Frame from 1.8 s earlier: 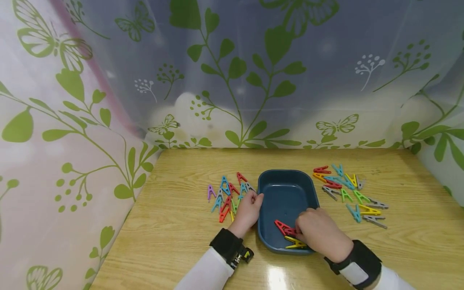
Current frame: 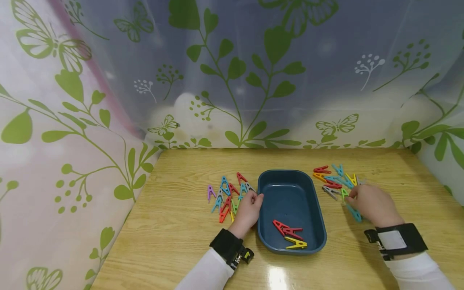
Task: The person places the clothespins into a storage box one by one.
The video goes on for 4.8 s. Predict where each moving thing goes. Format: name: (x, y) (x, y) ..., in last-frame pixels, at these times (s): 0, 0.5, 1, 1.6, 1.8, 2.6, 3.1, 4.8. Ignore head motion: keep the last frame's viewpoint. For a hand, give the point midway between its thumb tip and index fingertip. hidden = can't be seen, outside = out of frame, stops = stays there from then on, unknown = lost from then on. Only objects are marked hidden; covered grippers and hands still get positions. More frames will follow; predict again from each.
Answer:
light blue clothespin: (355, 213) (356, 217) hidden hidden hidden hidden hidden (302, 234)
right hand: (343, 197) (341, 204) (337, 203) (302, 206) (295, 214) (290, 230) (289, 233) (307, 199)

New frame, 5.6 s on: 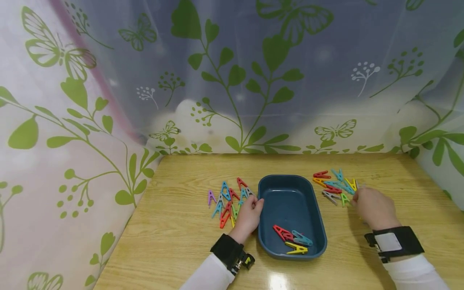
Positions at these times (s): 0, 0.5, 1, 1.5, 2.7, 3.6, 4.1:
green clothespin: (345, 199) (345, 199) (346, 198) (336, 187) (292, 231) (293, 227) (293, 227)
right hand: (348, 200) (347, 204) (348, 203) (339, 192) (296, 229) (296, 229) (307, 209)

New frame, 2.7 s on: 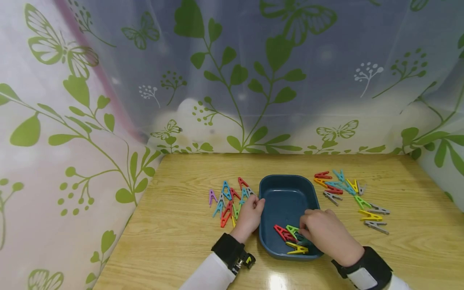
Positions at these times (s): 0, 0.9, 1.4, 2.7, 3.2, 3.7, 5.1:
yellow clothespin: (371, 216) (371, 216) (371, 216) (365, 217) (365, 216) (344, 206) (292, 243)
right hand: (297, 230) (297, 229) (308, 209) (361, 207) (360, 207) (338, 200) (290, 236)

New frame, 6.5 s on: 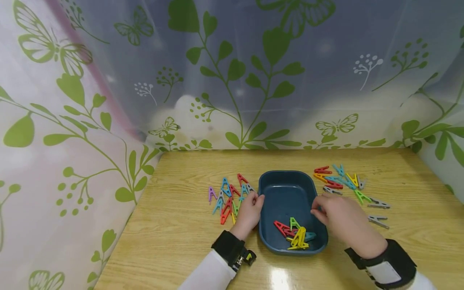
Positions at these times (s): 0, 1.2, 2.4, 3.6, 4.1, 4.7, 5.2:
gray clothespin: (378, 221) (378, 221) (364, 207) (288, 224) (281, 239) stops
right hand: (308, 209) (376, 212) (367, 203) (292, 218) (285, 229) stops

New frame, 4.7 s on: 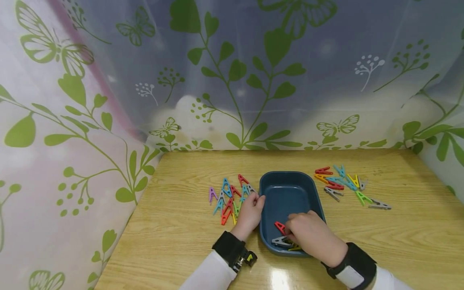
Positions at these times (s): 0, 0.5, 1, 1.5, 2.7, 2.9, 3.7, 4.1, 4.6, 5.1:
right hand: (286, 233) (286, 233) (289, 222) (312, 200) (365, 198) stops

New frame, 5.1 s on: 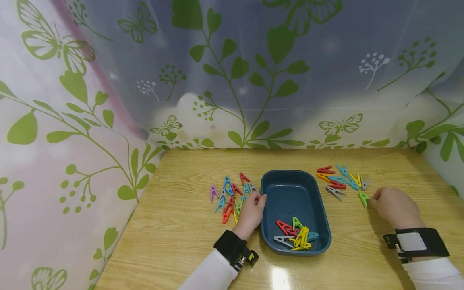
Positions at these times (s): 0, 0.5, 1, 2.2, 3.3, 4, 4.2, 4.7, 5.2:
green clothespin: (364, 199) (356, 186) (322, 195) (283, 241) (280, 244) stops
right hand: (367, 200) (358, 190) (326, 196) (286, 233) (287, 231) (327, 196) (343, 191) (364, 194) (371, 201)

